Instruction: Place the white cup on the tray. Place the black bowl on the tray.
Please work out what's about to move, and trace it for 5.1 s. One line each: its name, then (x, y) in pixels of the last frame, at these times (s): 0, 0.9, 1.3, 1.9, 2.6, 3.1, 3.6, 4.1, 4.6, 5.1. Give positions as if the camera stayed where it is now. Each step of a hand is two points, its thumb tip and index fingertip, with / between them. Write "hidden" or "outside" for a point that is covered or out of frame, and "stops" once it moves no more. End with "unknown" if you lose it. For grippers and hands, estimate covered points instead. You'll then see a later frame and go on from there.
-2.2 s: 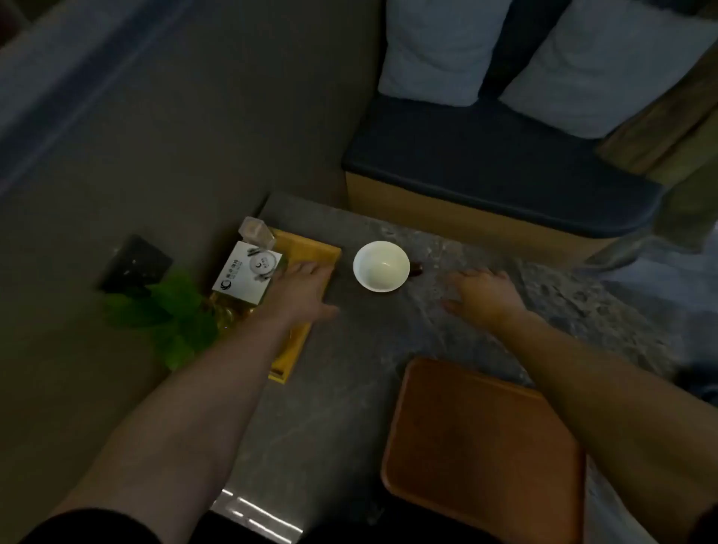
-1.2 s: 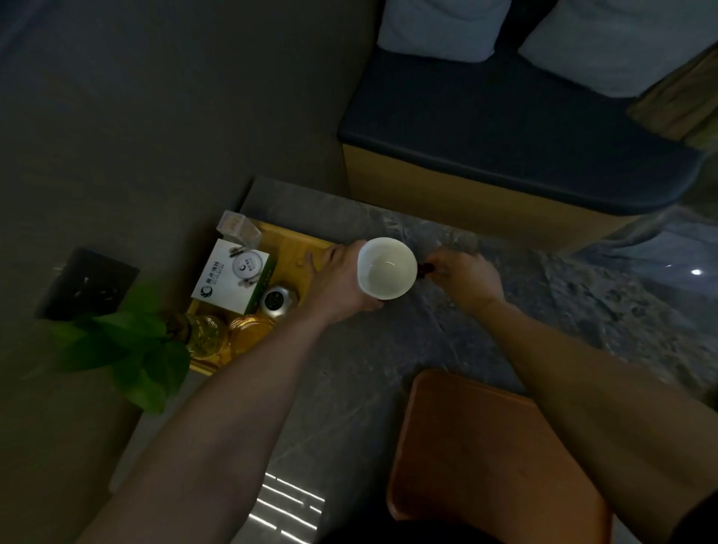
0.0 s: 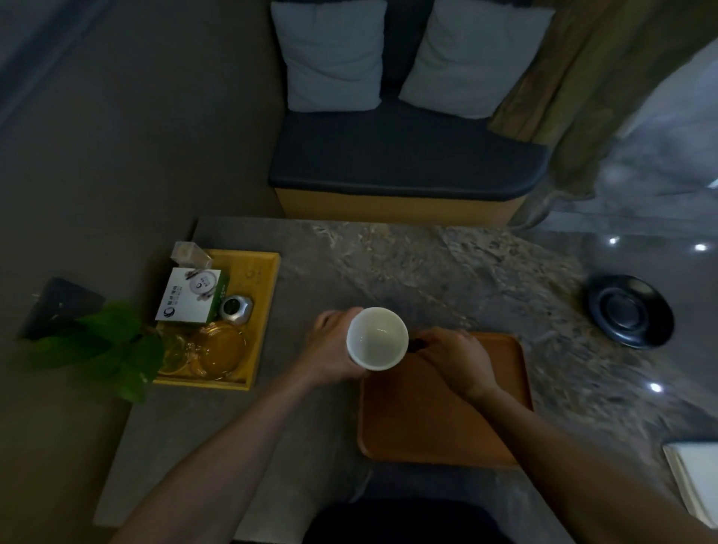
white cup with dark handle: (377, 339) (391, 358) stops
left hand: (378, 370)/(368, 310) (374, 380)/(387, 320) (376, 380)/(381, 318) (376, 407)/(361, 382) (516, 492)/(497, 449) (589, 486)/(567, 463) (592, 423)/(571, 401) (581, 351)/(565, 329) (597, 336)/(583, 280) (610, 342)/(585, 281)
right hand: (416, 344)/(409, 341) (425, 386)/(422, 376) (424, 385)/(423, 376) (445, 414)/(451, 404) outside/(675, 536) outside outside (710, 389)/(705, 369) (661, 344)/(674, 294) (646, 354)/(664, 298)

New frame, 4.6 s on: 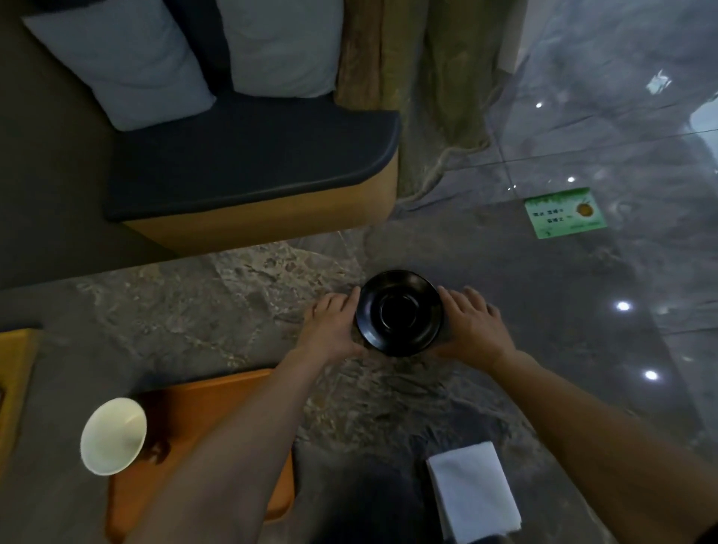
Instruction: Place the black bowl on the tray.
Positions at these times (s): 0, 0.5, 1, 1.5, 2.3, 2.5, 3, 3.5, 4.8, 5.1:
shallow black bowl: (399, 313) (401, 313) (391, 317) (362, 345) (294, 402) (270, 431) (221, 485) (192, 509) (226, 463) (227, 458)
left hand: (369, 348)/(355, 286) (383, 351)/(358, 286) (380, 355)/(348, 294) (352, 389)/(313, 324) (281, 451)/(245, 373) (256, 478)/(223, 398) (203, 540)/(178, 452) outside/(147, 479) (211, 516)/(176, 445) (212, 508)/(177, 442)
right hand: (426, 345)/(441, 283) (414, 359)/(436, 289) (403, 355)/(428, 294) (375, 391)/(397, 312) (298, 462)/(335, 365) (266, 497)/(313, 393) outside/(263, 449) outside/(235, 468) (238, 513)/(262, 428) (239, 506)/(262, 424)

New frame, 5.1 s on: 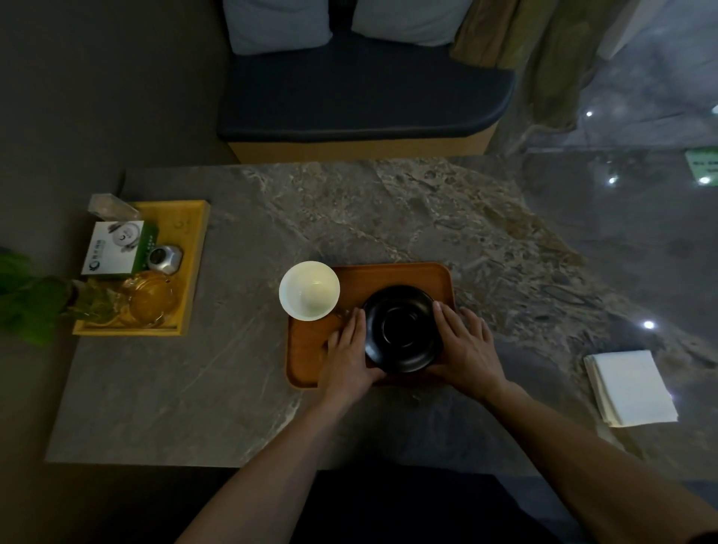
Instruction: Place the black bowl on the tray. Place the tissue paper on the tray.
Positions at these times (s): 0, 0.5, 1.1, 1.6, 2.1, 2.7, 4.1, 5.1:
stack of white tissue paper: (632, 388) (632, 388) (632, 388) (632, 388) (632, 388) (626, 386) (554, 387) (319, 401)
left hand: (386, 367)/(358, 307) (374, 379)/(357, 323) (442, 415)/(428, 391) (546, 416)/(515, 393) (601, 395)/(563, 363) (612, 381)/(595, 353) (555, 364)/(544, 353) (300, 379)/(300, 367)
right hand: (416, 367)/(438, 303) (420, 375)/(448, 321) (528, 424)/(531, 407) (685, 467)/(678, 456) (690, 443)/(694, 417) (643, 403)/(657, 371) (564, 367)/(561, 349) (341, 401)/(349, 381)

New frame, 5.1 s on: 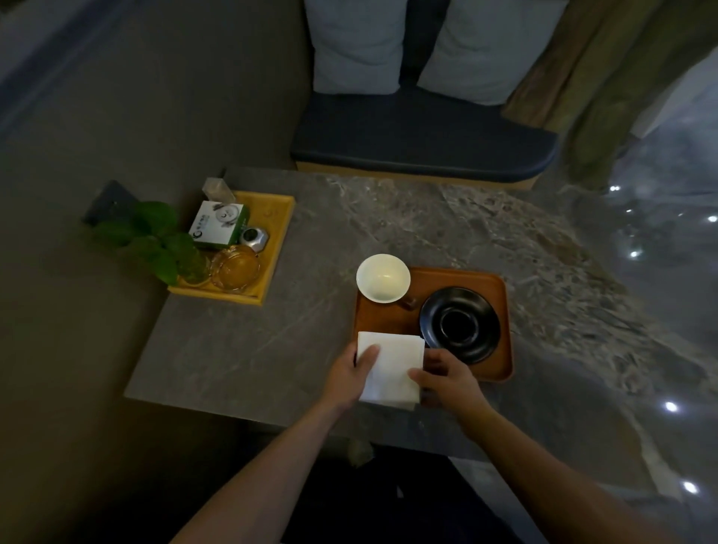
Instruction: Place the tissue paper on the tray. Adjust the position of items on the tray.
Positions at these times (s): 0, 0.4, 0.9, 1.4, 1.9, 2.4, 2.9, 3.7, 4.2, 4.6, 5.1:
stack of white tissue paper: (390, 369) (392, 354) (388, 351) (382, 337) stops
left hand: (379, 344)/(373, 339) (374, 353)/(365, 341) (368, 354)/(360, 340) (366, 339)/(361, 327) (368, 346)/(364, 329) (362, 350)/(361, 334) (355, 306)/(357, 260) (369, 301)/(374, 252) (376, 303)/(374, 250) (381, 303)/(377, 252) (383, 301)/(378, 251)
right hand: (411, 371)/(417, 356) (414, 352)/(420, 340) (403, 365)/(410, 336) (394, 353)/(412, 319) (394, 355)/(411, 319) (398, 365)/(405, 340) (408, 305)/(414, 288) (411, 294)/(412, 282) (424, 288)/(417, 270) (434, 290)/(423, 274) (437, 287)/(426, 272)

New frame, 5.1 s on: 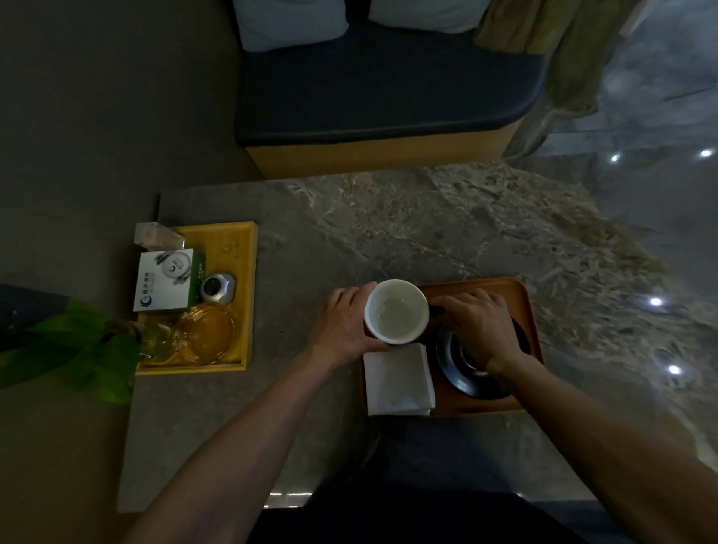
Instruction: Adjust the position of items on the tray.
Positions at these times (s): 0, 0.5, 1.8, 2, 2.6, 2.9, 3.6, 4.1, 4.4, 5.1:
left hand: (391, 347)/(372, 281) (391, 347)/(372, 283) (376, 358)/(351, 301) (367, 369)/(346, 328) (393, 402)/(373, 394) (436, 397)/(410, 373) (453, 385)/(438, 340) (462, 389)/(438, 337) (466, 389)/(438, 337) (470, 381)/(446, 332)
right hand: (451, 317)/(434, 299) (450, 321)/(435, 301) (438, 332)/(447, 304) (440, 356)/(447, 333) (498, 387)/(495, 368) (542, 385)/(537, 368) (525, 384)/(526, 326) (515, 395)/(522, 332) (516, 392)/(524, 332) (524, 383)/(530, 327)

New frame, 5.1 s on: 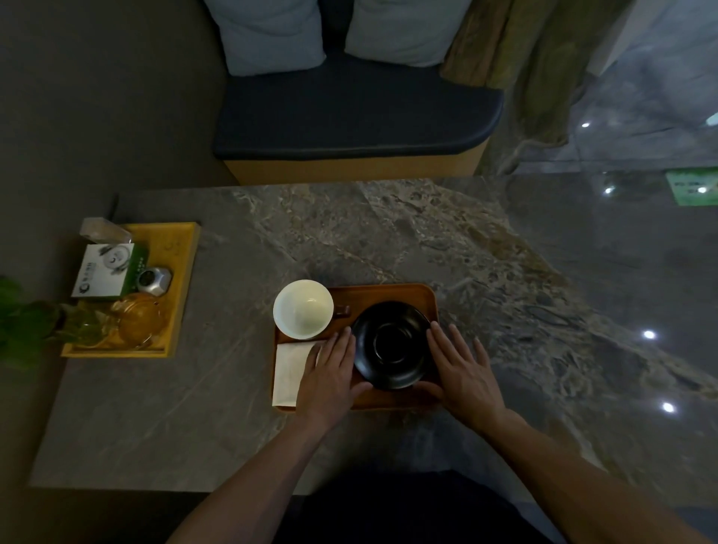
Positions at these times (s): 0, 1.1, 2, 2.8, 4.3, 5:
left hand: (370, 378)/(353, 331) (371, 371)/(357, 331) (369, 374)/(354, 334) (367, 372)/(352, 333) (275, 403)/(280, 360) (283, 401)/(287, 359)
right hand: (416, 381)/(431, 329) (420, 376)/(435, 334) (419, 379)/(432, 334) (415, 379)/(429, 332) (314, 409)/(316, 363) (322, 400)/(324, 359)

